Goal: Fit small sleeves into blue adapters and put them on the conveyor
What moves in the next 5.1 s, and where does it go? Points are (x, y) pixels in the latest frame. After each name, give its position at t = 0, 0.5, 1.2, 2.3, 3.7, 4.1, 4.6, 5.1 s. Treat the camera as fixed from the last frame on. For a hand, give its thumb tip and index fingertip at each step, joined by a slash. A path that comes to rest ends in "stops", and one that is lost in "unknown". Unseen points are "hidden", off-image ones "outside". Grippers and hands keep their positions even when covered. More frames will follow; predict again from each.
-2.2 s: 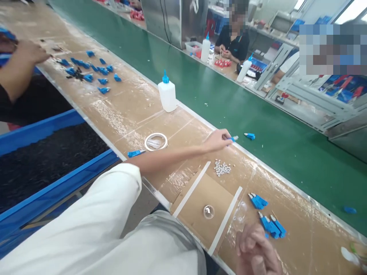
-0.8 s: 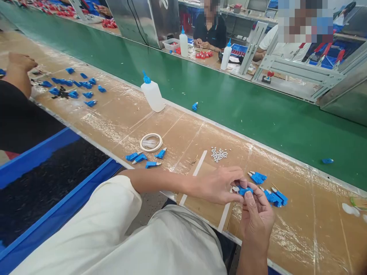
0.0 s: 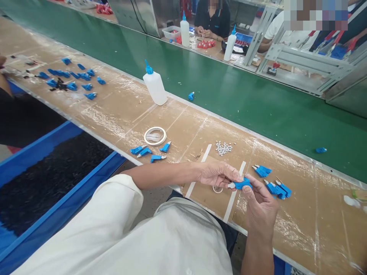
blue adapter with pale tip: (242, 183) (223, 168) (213, 164) (217, 177) (205, 161) (203, 153) (204, 149) (215, 154)
thin wooden glue stick: hidden (224, 189) (220, 184) (224, 183) (237, 167) (234, 165) (230, 162) (224, 158)
left hand: (246, 182)/(239, 182) (225, 167)/(229, 169) (216, 162)/(215, 165) (217, 174)/(221, 179) (205, 158)/(209, 163) (202, 150)/(206, 157) (203, 146)/(205, 155) (214, 149)/(219, 158)
right hand: (243, 184)/(244, 177) (227, 187)/(230, 182) (220, 182)/(219, 181) (230, 186)/(227, 183) (238, 169)/(237, 168) (238, 143)/(236, 144) (234, 141)/(237, 145) (233, 158)/(231, 164)

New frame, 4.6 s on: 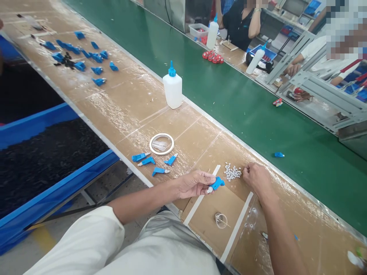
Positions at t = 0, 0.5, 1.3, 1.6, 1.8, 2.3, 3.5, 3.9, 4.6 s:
blue adapter with pale tip: (217, 183) (231, 197) (231, 209) (230, 208) (229, 206) (227, 204) (219, 216) (219, 215) (206, 173)
small grey sleeve: hidden (251, 199) (233, 219) (231, 218) (229, 216) (226, 215) hidden hidden hidden
left hand: (217, 180)/(215, 185) (233, 194)/(233, 198) (233, 213)/(237, 200) (231, 215)/(235, 199) (230, 213)/(234, 197) (229, 214)/(232, 197) (213, 217)/(214, 214) (214, 219)/(213, 216) (208, 178)/(205, 169)
right hand: (244, 168)/(247, 174) (252, 207)/(245, 210) (235, 221)/(232, 220) (231, 221)/(229, 222) (230, 220)/(229, 220) (226, 219)/(224, 219) (229, 224)/(223, 226) (228, 221)/(222, 224) (236, 112)/(240, 110)

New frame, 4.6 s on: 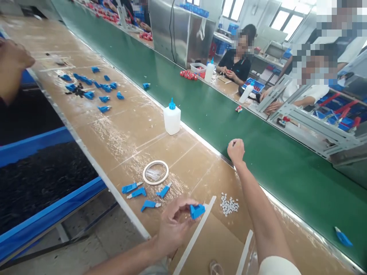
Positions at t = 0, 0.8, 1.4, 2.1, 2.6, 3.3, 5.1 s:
blue adapter with pale tip: (197, 211) (208, 231) (206, 229) (224, 273) outside outside hidden
left hand: (200, 216)/(197, 205) (216, 242)/(209, 230) (211, 226)/(220, 230) outside/(229, 254) outside outside (239, 150)/(233, 144)
right hand: (230, 139)/(234, 137) (284, 223)/(285, 225) outside outside outside outside unknown

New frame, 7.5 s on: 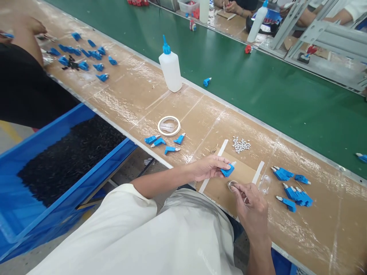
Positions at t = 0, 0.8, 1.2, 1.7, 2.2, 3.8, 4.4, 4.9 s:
blue adapter with pale tip: (228, 170) (235, 186) (233, 187) (228, 175) (218, 162) (223, 177) (222, 183) (235, 170)
thin wooden glue stick: (235, 188) (252, 193) (249, 191) (255, 192) hidden hidden hidden hidden
left hand: (236, 169)/(230, 169) (239, 183)/(236, 185) (240, 183)/(235, 184) (234, 172)/(229, 174) (224, 160)/(220, 161) (225, 174)/(224, 173) (225, 183)/(225, 179) (241, 166)/(237, 170)
right hand: (235, 188)/(232, 187) (258, 198)/(258, 198) (254, 194)/(254, 195) (259, 194)/(257, 194) (259, 168)/(255, 169) (239, 155)/(242, 149) (242, 154)/(244, 148) (259, 167)/(251, 173)

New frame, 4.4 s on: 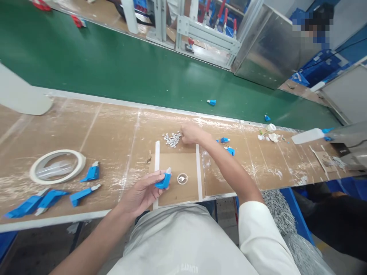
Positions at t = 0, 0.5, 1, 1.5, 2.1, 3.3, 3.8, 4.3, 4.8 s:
blue adapter with pale tip: (164, 180) (167, 163) (172, 167) (170, 166) (166, 165) (158, 156) (150, 156) (164, 169) (175, 168)
blue adapter with pale tip: (212, 102) (212, 102) (212, 102) (212, 102) (212, 102) (212, 102) (177, 87) (215, 136) (217, 137)
small grey sleeve: hidden (191, 142) (182, 162) (186, 160) (183, 163) hidden hidden hidden (202, 154)
left hand: (169, 178)/(168, 174) (164, 156)/(169, 160) (169, 159)/(175, 161) (167, 159)/(173, 162) (164, 157)/(169, 162) (152, 148)/(160, 154) (143, 145)/(150, 153) (162, 161)/(166, 164) (174, 162)/(177, 165)
right hand: (180, 141)/(180, 135) (187, 147)/(187, 154) (183, 162)/(183, 164) (185, 160)/(186, 163) (184, 161)/(184, 160) (188, 114)/(187, 118) (169, 89)/(171, 86) (212, 132)/(219, 135) (202, 155)/(203, 158)

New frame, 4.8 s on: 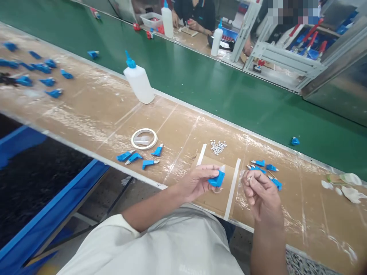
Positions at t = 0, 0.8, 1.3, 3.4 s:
blue adapter with pale tip: (217, 178) (220, 185) (220, 183) (205, 99)
blue adapter with pale tip: (295, 141) (295, 141) (295, 141) (263, 128)
small grey sleeve: (248, 176) (227, 183) hidden hidden
left hand: (221, 173)/(219, 175) (225, 179)/(224, 179) (225, 178)/(224, 178) (265, 125)/(256, 121)
right hand: (249, 178)/(246, 180) (231, 182)/(227, 186) (227, 183)/(226, 184) unknown

